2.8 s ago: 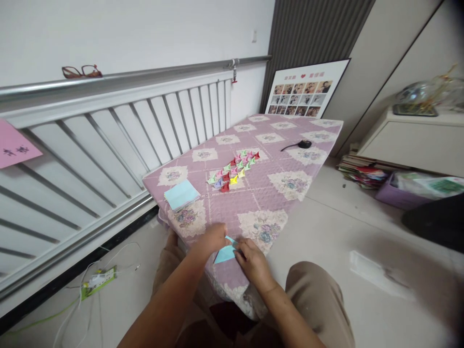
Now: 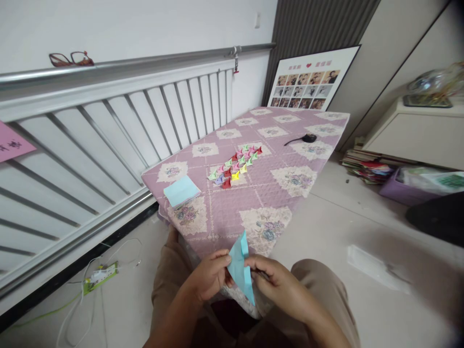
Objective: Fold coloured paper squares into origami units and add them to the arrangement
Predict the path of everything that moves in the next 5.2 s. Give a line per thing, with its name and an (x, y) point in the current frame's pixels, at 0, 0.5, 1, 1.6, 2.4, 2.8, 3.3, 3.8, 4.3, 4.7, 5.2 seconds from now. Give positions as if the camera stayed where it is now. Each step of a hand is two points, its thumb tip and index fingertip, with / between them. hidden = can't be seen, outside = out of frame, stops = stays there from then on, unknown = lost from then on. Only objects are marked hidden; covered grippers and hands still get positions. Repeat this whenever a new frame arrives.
folded light blue origami paper: (241, 267) (243, 267) (252, 284) (249, 283) (247, 256) (246, 250) (246, 252) (247, 256) (244, 258) (238, 251) (235, 247)
left hand: (233, 257)/(235, 261) (243, 264)/(243, 260) (241, 274)/(256, 255) (239, 286)/(239, 284) (235, 265)/(234, 262) (244, 254)/(234, 235) (248, 260)/(248, 266) (248, 260)/(250, 266) (244, 259)/(243, 266) (237, 263)/(235, 256) (236, 272)/(241, 260)
right hand: (254, 274)/(235, 270) (245, 271)/(238, 277) (251, 280)/(253, 285) (258, 283)/(255, 285) (255, 258)/(262, 267) (254, 255)/(257, 263) (252, 255)/(252, 258) (250, 249)/(252, 257) (247, 244)/(249, 246) (240, 238)/(243, 247) (237, 236)/(238, 244)

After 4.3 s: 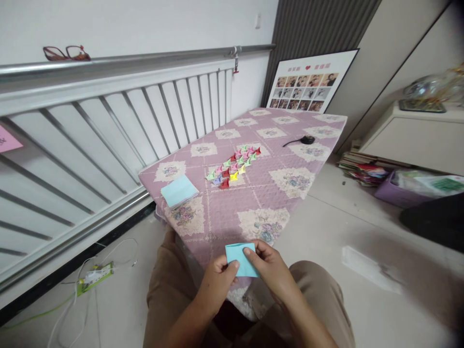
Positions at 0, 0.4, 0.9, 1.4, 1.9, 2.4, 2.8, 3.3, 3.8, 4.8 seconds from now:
folded light blue origami paper: (241, 260) (235, 253) (233, 248) (232, 243) (235, 244) stops
left hand: (241, 261)/(241, 268) (234, 265)/(232, 257) (233, 274)/(238, 262) (234, 276)/(238, 260) (231, 282)/(236, 259) (231, 281)/(237, 258) (230, 282)/(236, 257) (229, 265)/(232, 251) (225, 244)/(227, 245) (225, 263)/(236, 252)
right hand: (245, 246)/(246, 248) (238, 240)/(240, 249) (235, 237)/(236, 245) (240, 251)/(234, 245) (242, 267)/(234, 253) (245, 250)/(248, 237) (239, 244)/(239, 236) (242, 249)/(242, 250) (245, 250)/(242, 251) (243, 245)/(242, 237)

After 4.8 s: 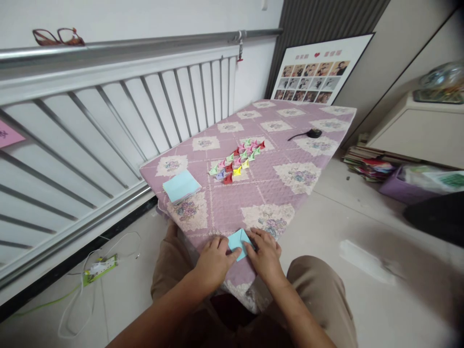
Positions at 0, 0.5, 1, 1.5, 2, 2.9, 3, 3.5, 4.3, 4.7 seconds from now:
left hand: (229, 259)/(240, 248) (228, 258)/(239, 248) (229, 259)/(239, 248) (228, 266)/(240, 254) (228, 244)/(230, 237) (232, 243)/(231, 241) (232, 243)/(231, 242) (229, 240)/(231, 242) (228, 254)/(225, 258) (228, 249)/(223, 253)
right hand: (247, 241)/(246, 233) (250, 249)/(246, 249) (248, 253)/(243, 252) (248, 250)/(250, 251) (242, 243)/(248, 233) (244, 243)/(246, 237) (245, 242)/(247, 242) (246, 241)/(241, 243) (244, 251)/(249, 256) (244, 248)/(250, 256)

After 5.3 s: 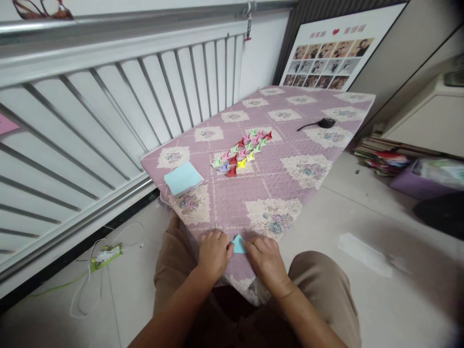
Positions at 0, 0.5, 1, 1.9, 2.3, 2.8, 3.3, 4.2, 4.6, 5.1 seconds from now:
folded light blue origami paper: (239, 245) (240, 244) (243, 246) (236, 246) (238, 245) (235, 241) (237, 237) (244, 255) stops
left hand: (231, 244)/(227, 246) (230, 244)/(226, 246) (235, 255)/(243, 244) (230, 254)/(238, 243) (230, 249)/(237, 244) (230, 240)/(236, 232) (236, 247)/(236, 245) (235, 261)/(234, 260) (237, 261)/(234, 259) (235, 259)/(237, 256)
right hand: (246, 248)/(243, 244) (242, 264)/(237, 250) (244, 265)/(238, 250) (243, 251)/(241, 248) (240, 250)/(242, 247) (242, 241)/(242, 246) (244, 240)/(242, 243) (243, 252)/(243, 255) (248, 251)/(246, 254) (249, 250)/(247, 253)

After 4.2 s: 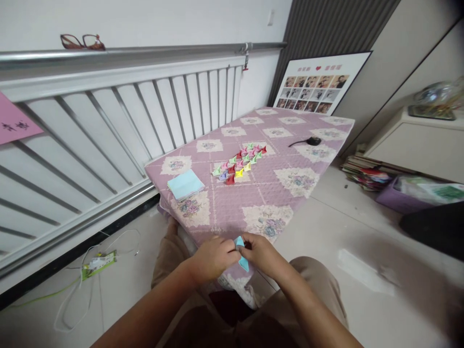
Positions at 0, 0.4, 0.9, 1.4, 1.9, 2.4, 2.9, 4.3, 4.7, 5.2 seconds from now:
folded light blue origami paper: (241, 252) (243, 252) (243, 251) (243, 256) (237, 251) (237, 252) (240, 251) (240, 244) stops
left hand: (232, 258)/(232, 258) (235, 258)/(231, 257) (233, 256)/(235, 254) (234, 260)/(233, 259) (230, 255)/(232, 256) (230, 259)/(234, 261) (240, 259)/(238, 255) (247, 262)/(248, 256) (249, 262)/(248, 252) (241, 256)/(242, 242)
right hand: (241, 248)/(241, 251) (245, 248)/(243, 250) (246, 247)/(244, 249) (245, 249)/(238, 248) (245, 250)/(239, 246) (243, 265)/(237, 265) (241, 256)/(244, 262) (244, 244)/(243, 248) stops

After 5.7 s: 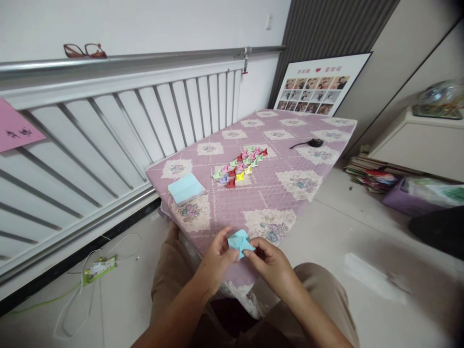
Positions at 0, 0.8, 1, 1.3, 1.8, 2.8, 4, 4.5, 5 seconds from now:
folded light blue origami paper: (240, 244) (241, 250) (242, 252) (242, 251) (239, 250) (236, 257) stops
left hand: (239, 249)/(233, 229) (239, 253)/(242, 251) (240, 258)/(243, 255) (238, 259)/(240, 263) (230, 243)/(229, 251) (237, 244)/(235, 246) (229, 253)/(229, 258) (230, 250)/(226, 255) (229, 250)/(227, 250)
right hand: (244, 250)/(246, 254) (241, 247)/(242, 243) (242, 244)/(246, 252) (244, 243)/(245, 249) (245, 246)/(249, 256) (245, 261)/(237, 257) (240, 252)/(242, 257) (241, 248)/(246, 255) (241, 247)/(246, 254)

